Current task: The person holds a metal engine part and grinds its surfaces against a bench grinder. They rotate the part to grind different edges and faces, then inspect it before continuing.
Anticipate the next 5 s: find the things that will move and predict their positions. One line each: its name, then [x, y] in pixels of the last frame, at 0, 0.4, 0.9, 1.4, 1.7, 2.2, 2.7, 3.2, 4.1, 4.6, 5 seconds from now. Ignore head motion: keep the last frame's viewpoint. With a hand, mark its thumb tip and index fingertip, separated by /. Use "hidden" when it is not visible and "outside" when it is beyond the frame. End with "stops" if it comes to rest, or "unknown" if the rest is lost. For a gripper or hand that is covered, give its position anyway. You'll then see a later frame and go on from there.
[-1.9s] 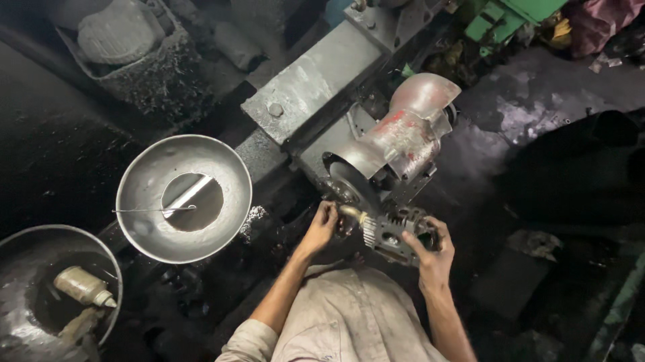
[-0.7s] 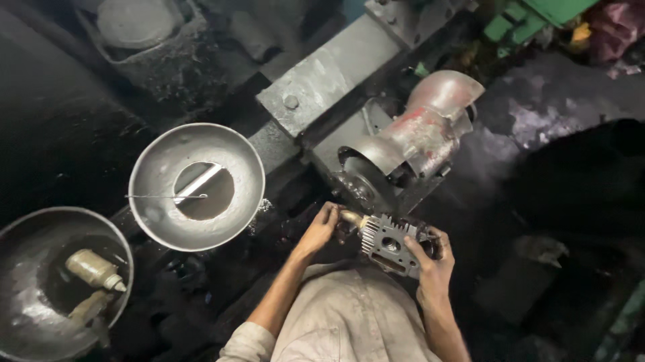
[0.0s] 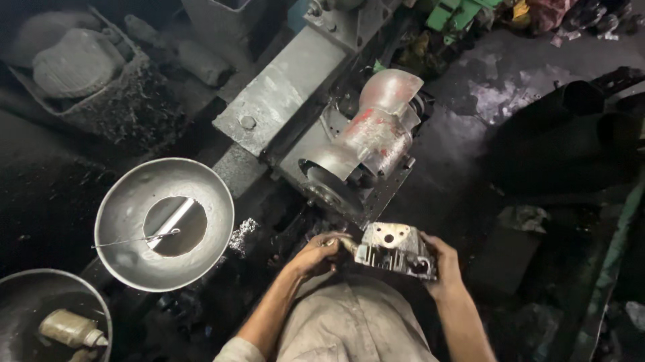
finned metal engine cylinder head: [394, 250] [389, 219] [381, 214] [386, 233] [383, 212] [365, 224] [365, 227] [364, 226] [376, 253] [372, 222] [378, 232]
left hand: [342, 242]/[353, 237] [345, 221]/[351, 224] [345, 227]/[350, 221] [341, 237]/[345, 228] [344, 225]/[347, 216] [333, 242]/[335, 236] [337, 243]/[335, 240] [338, 243]/[336, 238] [335, 246]/[341, 232] [337, 236]/[340, 226] [335, 244]/[339, 235]
right hand: [426, 230]/[410, 230] [406, 195]/[406, 191] [395, 191]/[399, 191] [403, 211]/[403, 209] [404, 195]/[407, 196] [386, 200]/[380, 196] [386, 202]/[374, 200] [384, 206]/[381, 201] [418, 241]/[402, 231] [396, 204]/[389, 193] [403, 215]/[394, 209]

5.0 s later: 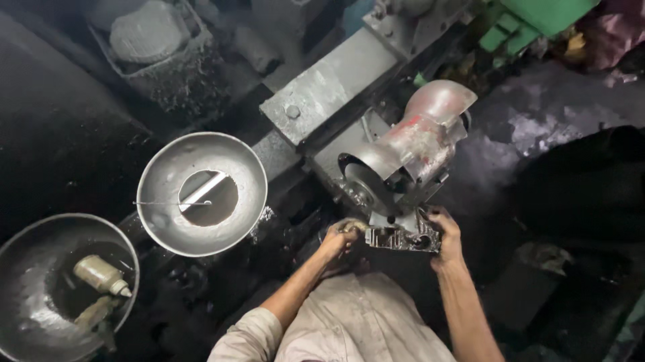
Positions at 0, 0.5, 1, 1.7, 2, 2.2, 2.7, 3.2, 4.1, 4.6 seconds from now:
finned metal engine cylinder head: [402, 230] [413, 230] [404, 219] [378, 240] [394, 255] [383, 237] [379, 224] [372, 231] [395, 229] [390, 237]
left hand: [356, 236]/[361, 227] [362, 232]/[368, 222] [357, 231]/[361, 222] [338, 244]/[339, 235] [363, 288]/[351, 246] [383, 265]/[358, 230] [369, 250]/[354, 226] [370, 253]/[353, 222] [386, 243]/[375, 218] [384, 255]/[367, 231]
right hand: [432, 216]/[423, 209] [446, 217]/[435, 208] [435, 205]/[424, 201] [407, 215]/[397, 215] [423, 237]/[408, 234] [412, 226]/[397, 225] [410, 225]/[394, 222] [405, 223]/[388, 221] [426, 211]/[410, 208] [399, 257]/[407, 225]

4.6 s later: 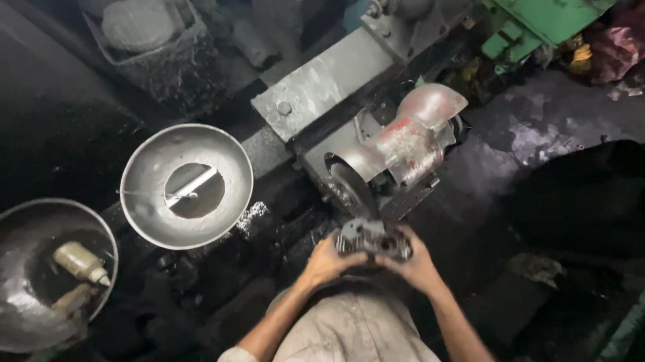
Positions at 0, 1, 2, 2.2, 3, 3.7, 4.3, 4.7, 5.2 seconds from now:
finned metal engine cylinder head: [372, 240] [381, 249] [371, 251] [366, 249] [357, 236] [359, 247] [376, 238] [380, 232] [367, 233]
left hand: [363, 258]/[349, 233] [373, 247]/[367, 245] [363, 243]/[361, 246] [358, 239]/[362, 242] [346, 222]/[354, 245] [341, 249]/[338, 234] [366, 242]/[356, 234] [362, 230]/[363, 237] [348, 222]/[358, 235]
right hand: [379, 260]/[389, 228] [387, 232]/[385, 226] [382, 234]/[381, 227] [377, 232]/[376, 226] [362, 223]/[367, 218] [369, 256]/[377, 228] [395, 222]/[390, 203] [391, 211]/[384, 206] [379, 224]/[379, 201]

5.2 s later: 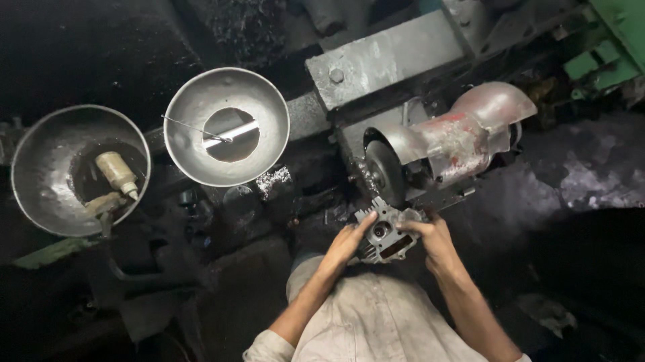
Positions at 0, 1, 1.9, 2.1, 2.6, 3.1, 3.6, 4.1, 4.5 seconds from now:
finned metal engine cylinder head: [387, 232] [395, 228] [407, 229] [403, 233] [392, 217] [391, 215] [375, 248] [350, 228] [358, 231]
left hand: [371, 216]/[376, 232] [387, 233]/[385, 228] [398, 247]/[384, 219] [390, 253]/[385, 222] [374, 224]/[381, 209] [371, 224]/[384, 211] [352, 272]/[356, 226] [310, 224]/[318, 218] [325, 219]/[331, 213]
right hand: [402, 226]/[408, 203] [406, 231]/[406, 206] [415, 251]/[426, 218] [404, 255]/[422, 223] [376, 229]/[405, 199] [372, 225]/[401, 199] [374, 276]/[394, 250] [372, 235]/[375, 221] [386, 229]/[369, 222]

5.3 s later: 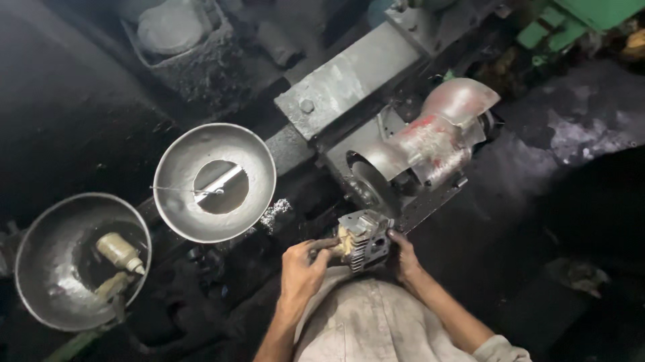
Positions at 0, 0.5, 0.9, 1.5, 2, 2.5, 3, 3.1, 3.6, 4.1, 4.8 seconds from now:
finned metal engine cylinder head: [364, 240] [358, 241] [369, 241] [369, 238] [372, 239] [379, 244] [405, 245] [415, 241] [399, 262] [398, 254] [375, 229]
left hand: [325, 252]/[332, 240] [320, 253]/[327, 240] [327, 246]/[335, 232] [324, 255]/[332, 239] [320, 254]/[327, 240] [330, 231]/[338, 226] [353, 234]/[359, 228] [362, 245]/[368, 234] [395, 297]/[384, 230] [385, 294]/[365, 229] [374, 232]/[360, 217]
right hand: [390, 232]/[374, 231] [385, 235]/[380, 227] [396, 231]/[387, 223] [396, 239]/[393, 224] [398, 247]/[401, 226] [401, 232]/[394, 231] [431, 241]/[427, 229] [440, 254]/[444, 228] [404, 289]/[410, 248] [410, 275]/[414, 241] [391, 240]/[387, 220]

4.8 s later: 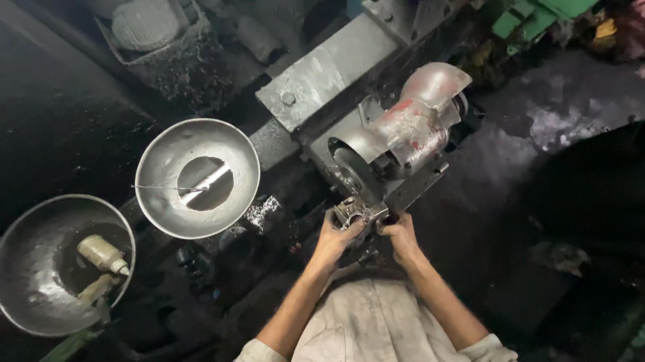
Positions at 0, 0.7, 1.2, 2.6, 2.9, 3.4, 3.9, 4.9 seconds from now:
finned metal engine cylinder head: [363, 219] [363, 220] [361, 223] [375, 239] [364, 233] [365, 230] [365, 230] [382, 220]
left hand: [362, 221]/[348, 208] [365, 223]/[349, 210] [365, 228]/[349, 214] [378, 266]/[347, 217] [367, 252]/[341, 212] [372, 242]/[347, 210] [363, 247]/[340, 209] [377, 218]/[364, 208]
right hand: [380, 229]/[375, 210] [381, 233]/[378, 214] [383, 237]/[377, 217] [380, 267]/[387, 226] [383, 262]/[385, 219] [374, 253]/[372, 227] [380, 254]/[385, 218] [396, 230]/[396, 213]

